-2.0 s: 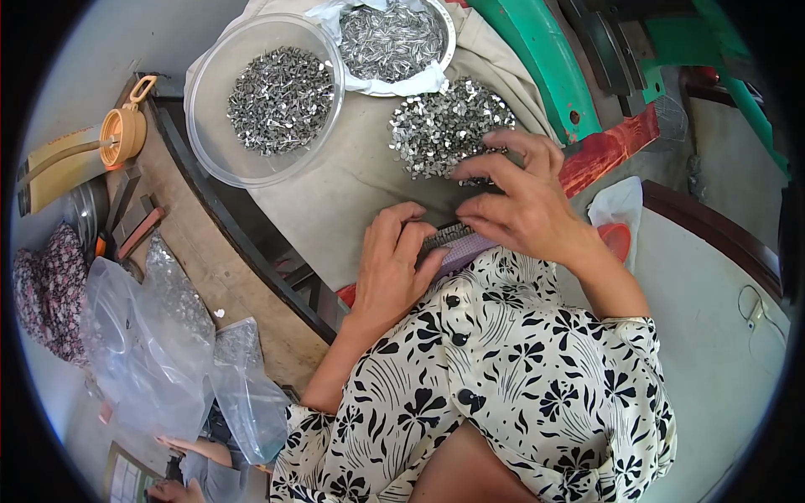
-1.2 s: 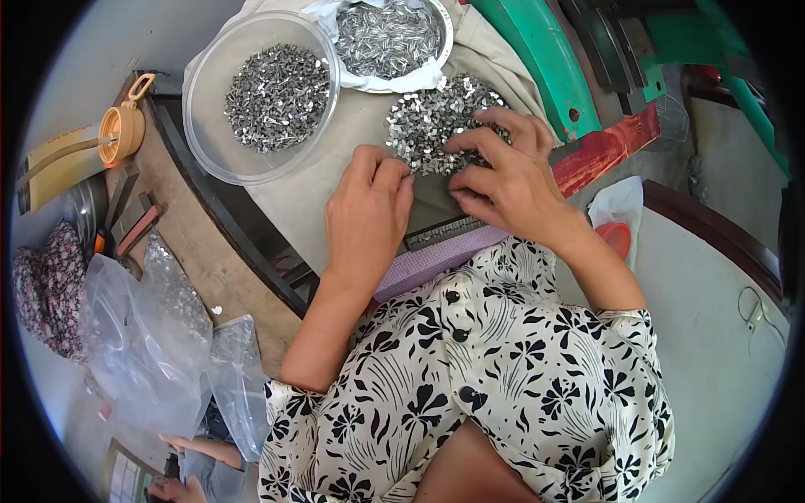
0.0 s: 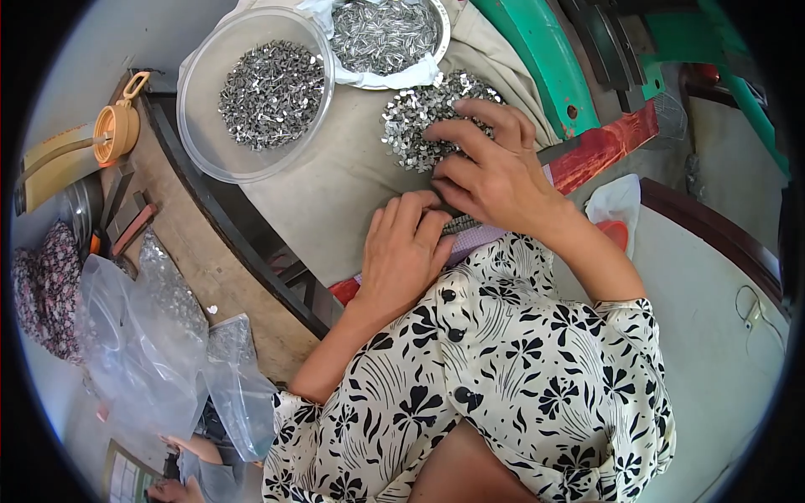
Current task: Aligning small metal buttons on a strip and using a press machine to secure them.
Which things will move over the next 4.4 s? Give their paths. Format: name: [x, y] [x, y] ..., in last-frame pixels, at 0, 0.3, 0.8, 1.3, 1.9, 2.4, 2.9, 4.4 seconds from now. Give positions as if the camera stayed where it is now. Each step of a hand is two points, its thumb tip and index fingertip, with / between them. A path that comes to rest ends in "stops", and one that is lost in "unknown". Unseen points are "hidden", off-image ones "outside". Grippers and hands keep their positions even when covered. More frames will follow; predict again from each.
dark slotted metal strip: [453, 226] [449, 230] [448, 228] [455, 226] [434, 233] [431, 235] [437, 231] [437, 231]
left hand: [445, 241]/[441, 221] [436, 248]/[430, 226] [438, 247]/[432, 230] [446, 240]/[442, 224] [377, 186]/[376, 168] [390, 192]/[390, 180] [384, 194]/[385, 180] [426, 233]/[425, 223]
right hand: [449, 185]/[449, 175] [500, 228]/[501, 217] [486, 238]/[491, 229] [490, 219]/[494, 209] [447, 196]/[441, 191] [475, 231]/[472, 220] [449, 191]/[452, 181] [449, 185]/[444, 179]

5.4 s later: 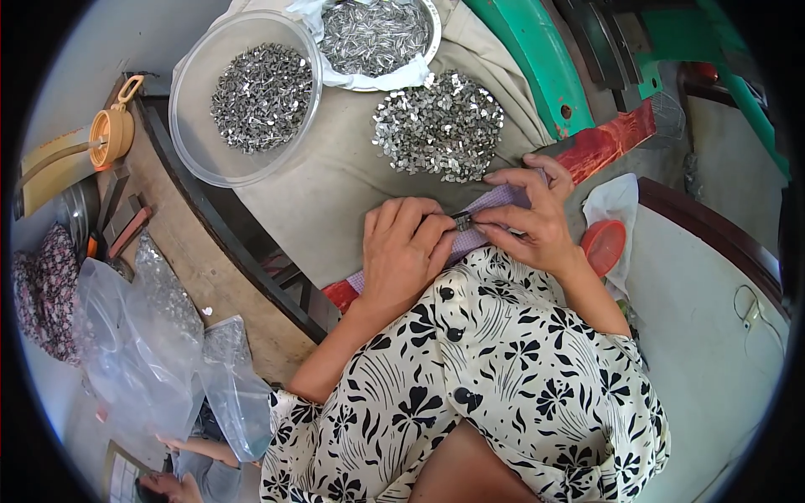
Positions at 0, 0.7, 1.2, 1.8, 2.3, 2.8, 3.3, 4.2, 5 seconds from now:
dark slotted metal strip: [458, 223] [451, 225] [456, 221] [437, 230] [430, 235] [427, 227] [427, 218] [414, 224] [422, 226]
left hand: [446, 240]/[444, 225] [445, 247]/[440, 227] [454, 238]/[454, 223] [420, 253]/[418, 232] [410, 260]/[406, 234] [394, 251]/[391, 231] [404, 238]/[400, 223] [396, 244]/[387, 224] [392, 253]/[384, 230]
right hand: [487, 229]/[484, 216] [471, 236]/[469, 228] [481, 232]/[480, 222] [475, 235]/[471, 227] [482, 234]/[481, 215] [484, 222]/[485, 203] [482, 222]/[478, 201] [474, 226]/[470, 200] [476, 224]/[477, 203]

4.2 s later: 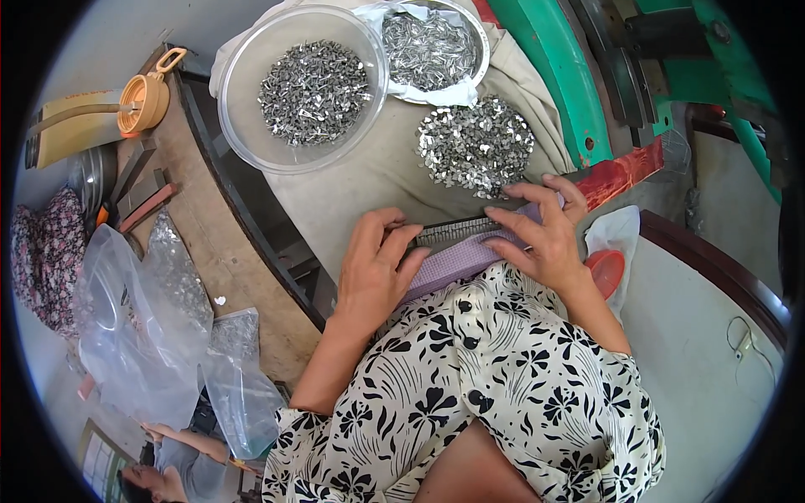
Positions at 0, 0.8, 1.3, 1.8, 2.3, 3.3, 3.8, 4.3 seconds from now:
left hand: [420, 253]/[416, 232] [414, 261]/[411, 238] [417, 268]/[415, 246] [418, 266]/[415, 246] [418, 266]/[416, 244] [422, 265]/[420, 246] [426, 265]/[418, 242] [438, 256]/[434, 245]
right hand: [494, 242]/[494, 218] [495, 241]/[499, 221] [499, 246]/[503, 226] [498, 246]/[503, 223] [499, 248]/[508, 221] [476, 254]/[481, 234] [481, 203]/[480, 191] [443, 84]/[436, 76]

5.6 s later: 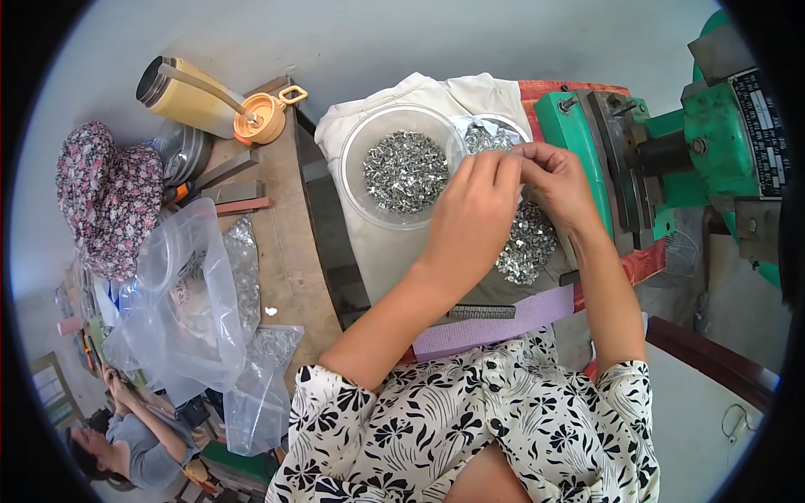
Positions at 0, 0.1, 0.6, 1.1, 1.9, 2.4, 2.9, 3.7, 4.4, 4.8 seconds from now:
bunch of thin metal pins: [516, 153] [527, 149] [520, 148] [510, 151] [511, 134] [515, 141] [509, 136] [492, 282] stops
left hand: [513, 192]/[515, 172] [518, 178]/[519, 159] [510, 156]/[511, 146] [505, 152]/[500, 145] [503, 136]/[499, 132] [507, 146]/[504, 143] [502, 146]/[505, 138] [482, 277]/[488, 267] [458, 328]/[463, 310] [484, 325]/[491, 314]
right hand: [510, 160]/[503, 157] [518, 153]/[509, 151] [523, 145]/[512, 150] [516, 150]/[499, 154] [516, 127]/[501, 137] [520, 143]/[504, 145] [514, 133]/[505, 136] [490, 295]/[492, 287] [498, 289]/[500, 279] [499, 294]/[497, 287]

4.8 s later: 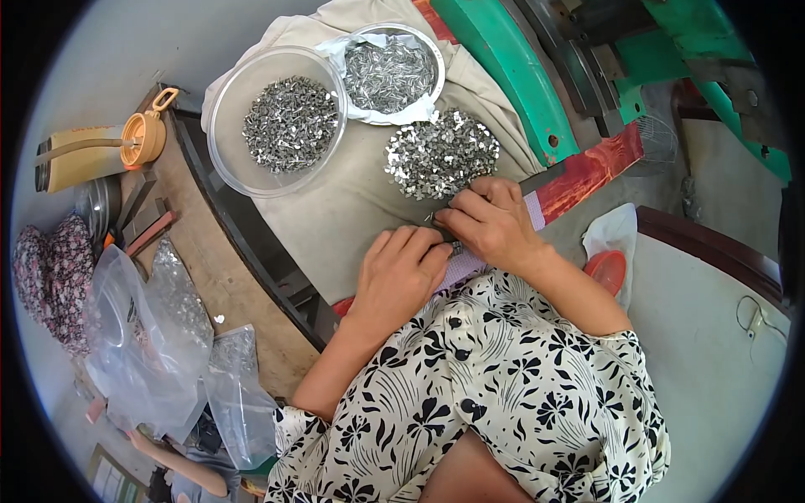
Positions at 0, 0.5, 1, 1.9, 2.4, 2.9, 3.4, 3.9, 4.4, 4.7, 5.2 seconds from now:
dark slotted metal strip: [450, 249] [452, 248] [416, 258] [394, 263] [398, 264] [401, 263] [410, 258] [416, 258] stops
bunch of thin metal pins: [431, 218] [431, 218] [415, 239] [389, 257] [392, 258] [396, 256] [405, 253] [418, 248] [430, 247] [436, 243] [443, 240]
left hand: [440, 265]/[443, 250] [441, 261]/[439, 251] [379, 282]/[370, 258] [386, 276]/[369, 263] [386, 275]/[367, 265] unknown
right hand: [449, 224]/[444, 217] [451, 226]/[443, 217] [424, 242]/[423, 235] [398, 262]/[398, 249] [401, 263]/[404, 252] [405, 262]/[408, 246] [414, 261]/[417, 246] [427, 257]/[427, 241] [438, 254]/[440, 241] [443, 251]/[445, 238] [453, 248]/[450, 237]

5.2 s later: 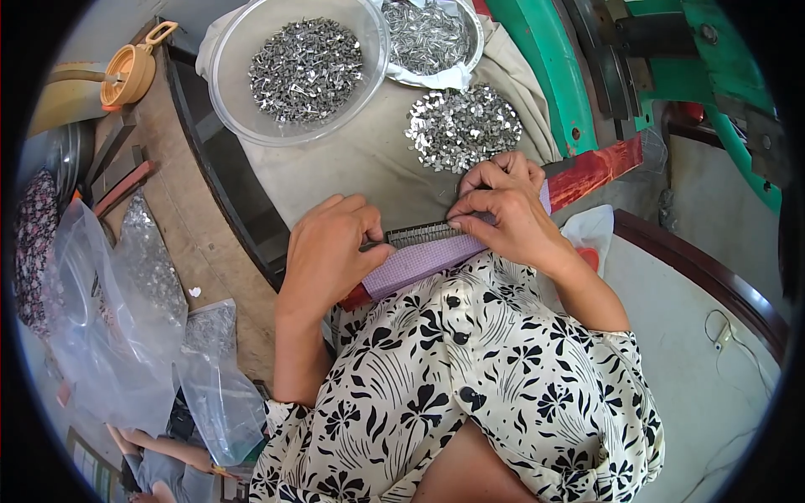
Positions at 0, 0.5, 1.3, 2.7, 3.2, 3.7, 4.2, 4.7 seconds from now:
thin flat metal bar: [371, 244] [371, 244] [369, 244] [369, 249] [368, 257] [358, 259] stops
right hand: [459, 227]/[458, 215] [467, 230]/[465, 216] [461, 255]/[456, 243] [470, 215]/[468, 199] [457, 194]/[456, 184] [498, 195]/[497, 189] [464, 207]/[462, 199] [478, 240]/[478, 228]

